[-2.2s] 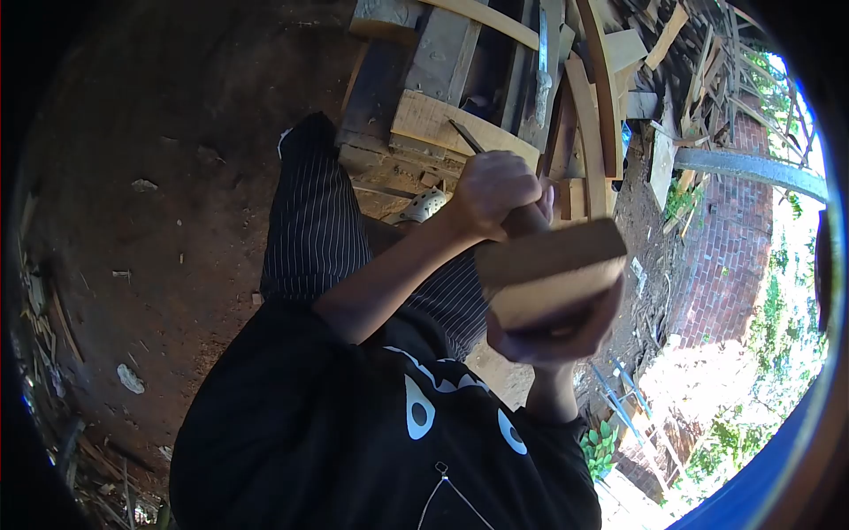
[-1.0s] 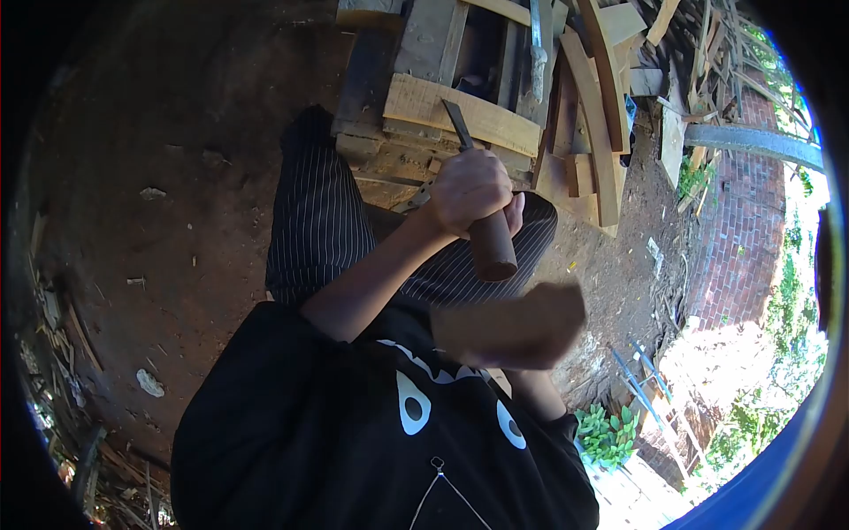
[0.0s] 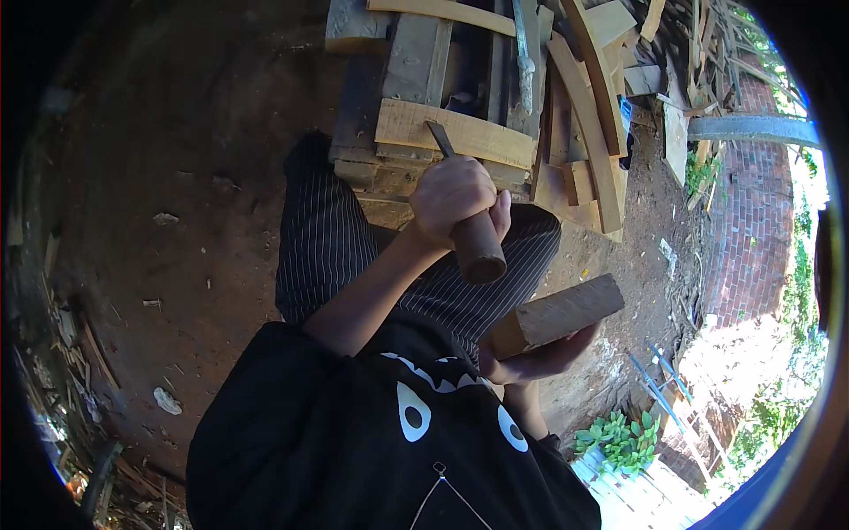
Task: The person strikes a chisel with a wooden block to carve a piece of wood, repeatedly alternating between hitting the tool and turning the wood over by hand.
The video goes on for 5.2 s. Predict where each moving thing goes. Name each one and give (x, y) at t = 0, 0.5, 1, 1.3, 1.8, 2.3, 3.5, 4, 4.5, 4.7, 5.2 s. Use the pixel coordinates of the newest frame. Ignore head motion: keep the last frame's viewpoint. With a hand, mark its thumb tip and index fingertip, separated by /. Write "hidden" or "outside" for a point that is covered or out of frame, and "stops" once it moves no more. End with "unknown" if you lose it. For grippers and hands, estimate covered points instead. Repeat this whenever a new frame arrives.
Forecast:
wood-handled chisel: (464, 208) (462, 195) (463, 199) (461, 199) (464, 213) (472, 211) (465, 207) (468, 200) (447, 207) (454, 196) (457, 196)
wooden mallet block: (554, 315) (593, 398) (518, 382) (506, 388) (462, 381) (466, 317) (494, 375) (477, 322) (452, 340) (433, 304) (455, 298)
left hand: (503, 193)/(490, 203) (501, 179)/(486, 189) (499, 187)/(488, 198) (498, 180)/(485, 194) (497, 193)/(490, 204) (507, 202)/(492, 215) (497, 192)/(488, 203) (499, 190)/(489, 204) (471, 199)/(468, 207) (473, 213)/(471, 216) (480, 205)/(476, 208)
right hand: (483, 349)/(579, 301) (510, 312)/(554, 307) (474, 323)/(534, 283) (460, 357)/(535, 289) (452, 357)/(519, 311) (459, 353)/(528, 289) (477, 389)/(561, 335) (461, 363)/(537, 283) (451, 364)/(499, 305) (432, 346)/(483, 272) (463, 351)/(503, 285)

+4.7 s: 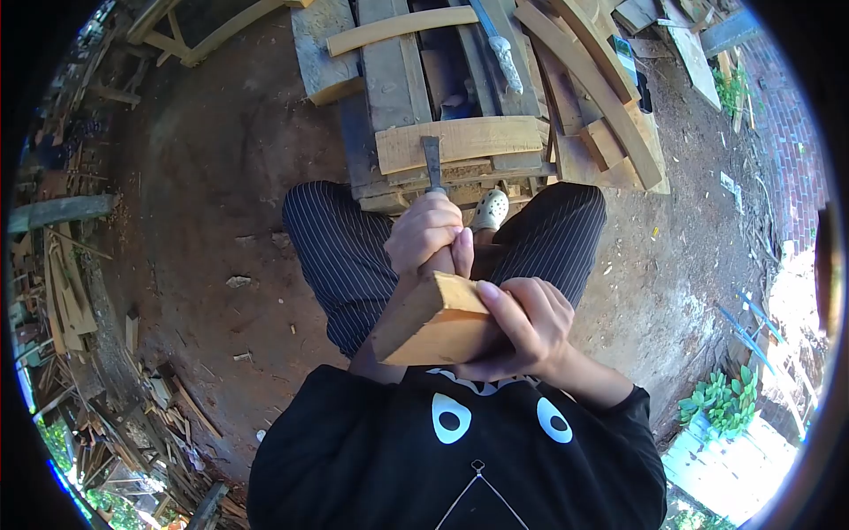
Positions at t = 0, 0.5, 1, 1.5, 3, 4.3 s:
wood-handled chisel: (436, 215) (438, 214) (443, 223) (442, 228) (420, 220) (444, 206)
wooden mallet block: (435, 322) (446, 315) (454, 327) (441, 365) (466, 430) (451, 337)
left hand: (461, 224)/(458, 229) (465, 215)/(459, 219) (473, 222)/(467, 227) (469, 215)/(465, 222) (448, 190)/(441, 205) (468, 181)/(464, 193)
right hand: (450, 359)/(470, 283) (470, 362)/(488, 293) (466, 356)/(483, 292) (459, 369)/(473, 317) (493, 415)/(520, 388) (465, 375)/(504, 265)

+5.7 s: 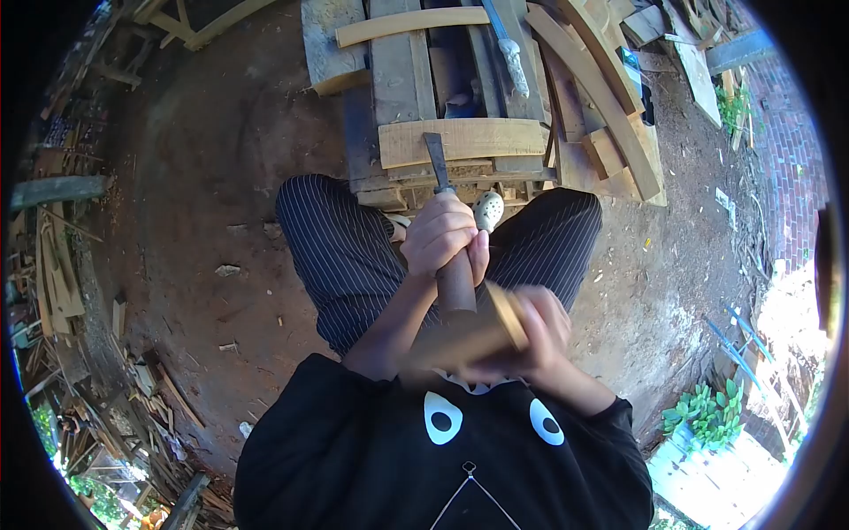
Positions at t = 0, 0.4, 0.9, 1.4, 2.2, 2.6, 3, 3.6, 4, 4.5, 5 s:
wood-handled chisel: (448, 228) (446, 225) (319, 112) (382, 52) (418, 40) (427, 43) (435, 43) (430, 63) (431, 39) (427, 36) (425, 51)
wooden mallet block: (464, 335) (460, 326) (532, 273) (533, 262) (552, 249) (549, 248) (632, 27) outside outside outside outside
left hand: (478, 228)/(472, 232) (475, 225)/(471, 232) (330, 82)/(332, 86) outside outside outside outside/(462, 8) outside/(466, 10) outside/(463, 3) outside outside/(456, 3)
right hand: (448, 361)/(495, 299) (451, 358)/(512, 296) (494, 330)/(569, 237) (519, 306)/(547, 229) (534, 289)/(569, 210) (529, 291)/(569, 213) (621, 56)/outside outside outside unknown

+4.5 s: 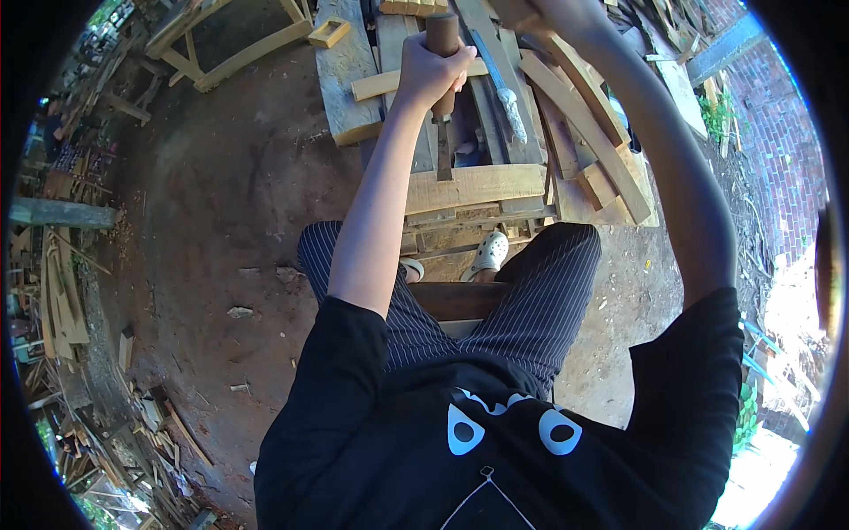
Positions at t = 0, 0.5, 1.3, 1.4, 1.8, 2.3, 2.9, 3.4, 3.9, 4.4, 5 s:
wood-handled chisel: (443, 97) (442, 112) (369, 145) (352, 172) (367, 184) (382, 224) (389, 256) (362, 272) (330, 291) (358, 270) (385, 253)
wooden mallet block: (517, 13) (455, 23) (568, 218) (552, 241) (558, 202) (546, 210) (553, 203) (477, 144) (456, 182) (467, 188) (550, 248)
curved wooden workpiece: (467, 185) (467, 185) (467, 185) (467, 185) (467, 185) (472, 186) (488, 186) (460, 172) (459, 192) (468, 191) (478, 185)
left hand: (476, 49)/(465, 62) (478, 57)/(466, 67) (337, 93)/(337, 104) (309, 129)/(314, 138) (404, 162)/(382, 173) (416, 186)/(394, 197) (436, 227)/(418, 222) (413, 250)/(399, 219) (359, 253)/(353, 240) (392, 227)/(386, 221) (405, 209)/(405, 203)
right hand: outside (443, 11)/outside (568, 232)/(559, 195) (561, 246)/(538, 226) (571, 207)/(542, 204) (554, 213)/(535, 202) (580, 217)/(538, 183) (507, 143)/(442, 136) (468, 183)/(441, 189) (479, 196)/(441, 186) (553, 267)/(544, 220)

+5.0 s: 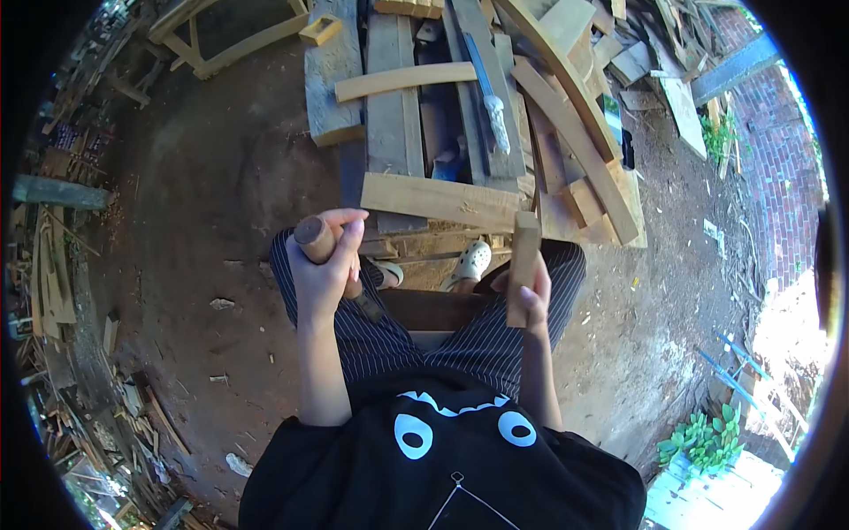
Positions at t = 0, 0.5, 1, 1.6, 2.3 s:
wood-handled chisel: (340, 268) (361, 226) (358, 217) (507, 301) (510, 286)
wooden mallet block: (523, 268) (517, 256) (518, 233) (601, 293) (594, 295)
left hand: (361, 223)/(364, 216) (389, 206)/(370, 225) (380, 194)/(366, 208) (545, 306)/(536, 313) (538, 325)/(529, 317)
right hand: (522, 289)/(520, 237) (520, 269)/(516, 221) (519, 245)/(518, 204) (601, 313)/(601, 263) (595, 324)/(590, 263)

